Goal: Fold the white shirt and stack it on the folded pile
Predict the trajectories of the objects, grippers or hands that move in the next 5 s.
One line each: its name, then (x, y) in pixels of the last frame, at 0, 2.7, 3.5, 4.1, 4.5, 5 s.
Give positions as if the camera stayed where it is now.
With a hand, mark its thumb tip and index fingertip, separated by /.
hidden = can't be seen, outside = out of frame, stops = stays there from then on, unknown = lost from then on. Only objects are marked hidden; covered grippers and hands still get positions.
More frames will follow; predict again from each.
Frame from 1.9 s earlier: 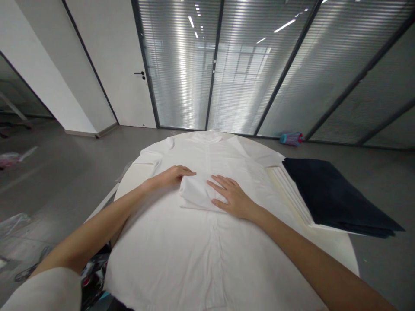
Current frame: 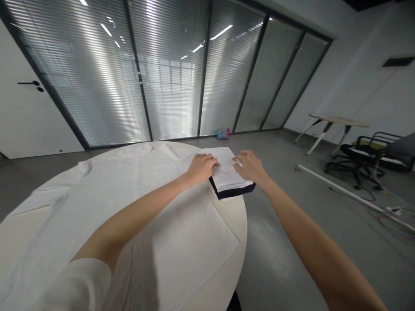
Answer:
white button-up shirt: (133, 212) (123, 214) (127, 220) (130, 219) (131, 216) (133, 213)
left hand: (211, 166)/(217, 165) (1, 154)/outside (89, 202)/(93, 200) (75, 191)/(73, 190) (73, 173)/(68, 178) (73, 179)/(63, 172)
right hand: (233, 163)/(231, 157) (151, 166)/(154, 161) (164, 157)/(165, 151) (172, 194)/(182, 201) (179, 191)/(182, 191) (176, 194)/(180, 197)

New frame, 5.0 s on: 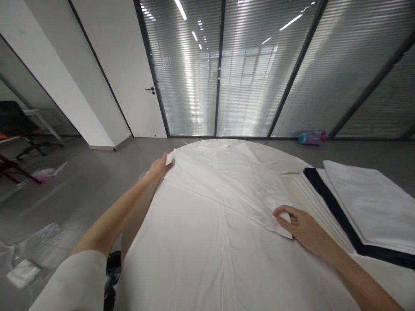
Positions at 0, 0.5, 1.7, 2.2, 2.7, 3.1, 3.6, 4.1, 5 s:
white button-up shirt: (224, 216) (222, 219) (222, 223) (220, 226) (222, 226) (223, 222) (224, 220) (225, 224) (199, 218)
left hand: (173, 163)/(168, 155) (165, 179)/(169, 172) unknown
right hand: (275, 215)/(274, 218) (275, 216)/(274, 217) (282, 224)/(281, 226) (280, 228)/(279, 229) (285, 230)/(283, 230) (289, 231)/(287, 231) (290, 236)/(287, 235) (248, 215)/(247, 199) (240, 176)/(239, 173)

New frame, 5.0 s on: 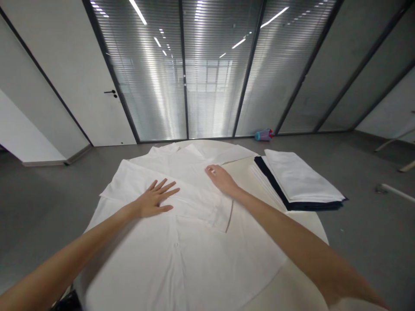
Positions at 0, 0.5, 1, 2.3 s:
white button-up shirt: (175, 216) (181, 214) (185, 212) (186, 208)
left hand: (173, 207)/(179, 190) (166, 213)/(173, 192) (179, 201)/(186, 185) (165, 164)/(175, 158)

